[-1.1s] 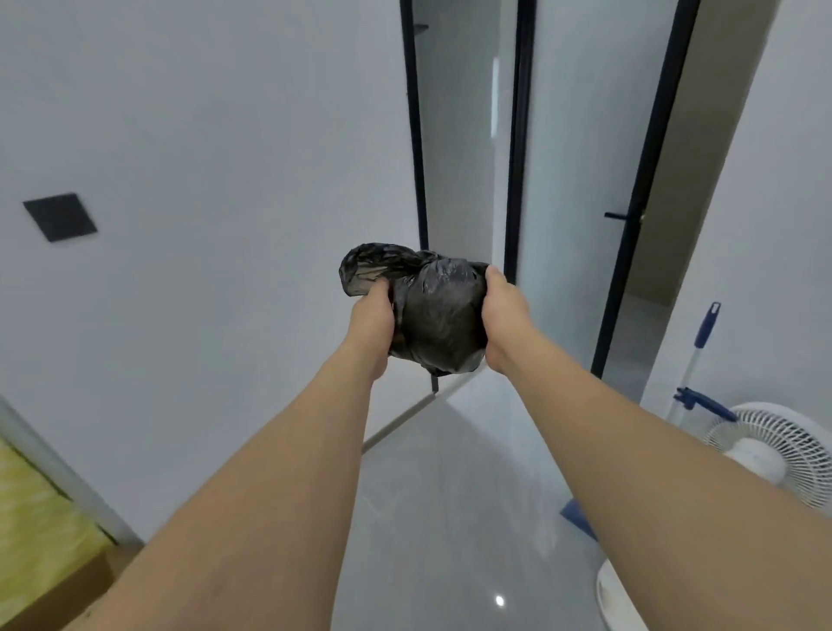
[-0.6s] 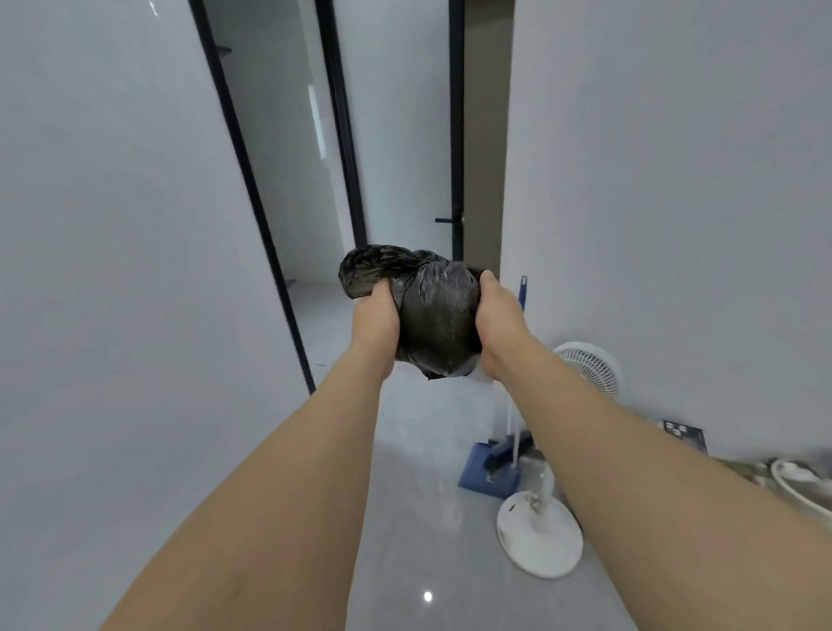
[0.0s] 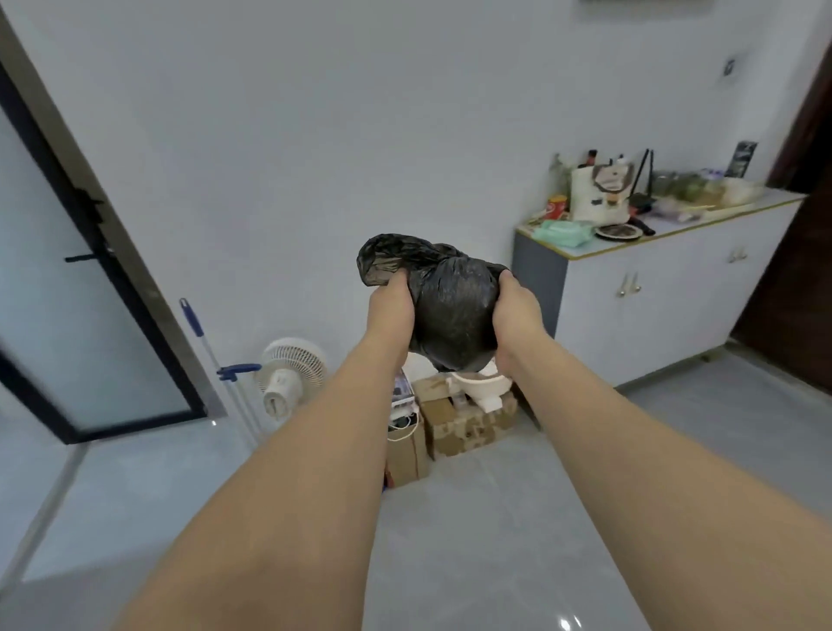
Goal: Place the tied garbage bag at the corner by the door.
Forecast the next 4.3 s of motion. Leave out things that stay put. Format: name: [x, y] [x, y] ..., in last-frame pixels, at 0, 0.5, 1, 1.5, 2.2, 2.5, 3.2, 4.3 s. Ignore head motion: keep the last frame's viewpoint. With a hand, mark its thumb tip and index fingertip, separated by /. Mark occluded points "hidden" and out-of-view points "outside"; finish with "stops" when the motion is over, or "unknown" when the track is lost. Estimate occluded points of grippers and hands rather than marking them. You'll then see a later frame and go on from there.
tied black garbage bag: [455, 310] outside outside outside outside outside outside outside
left hand: [409, 271]/[422, 280] [814, 312]/[820, 329] outside outside outside outside outside outside
right hand: [503, 276]/[485, 284] outside outside outside outside outside outside outside

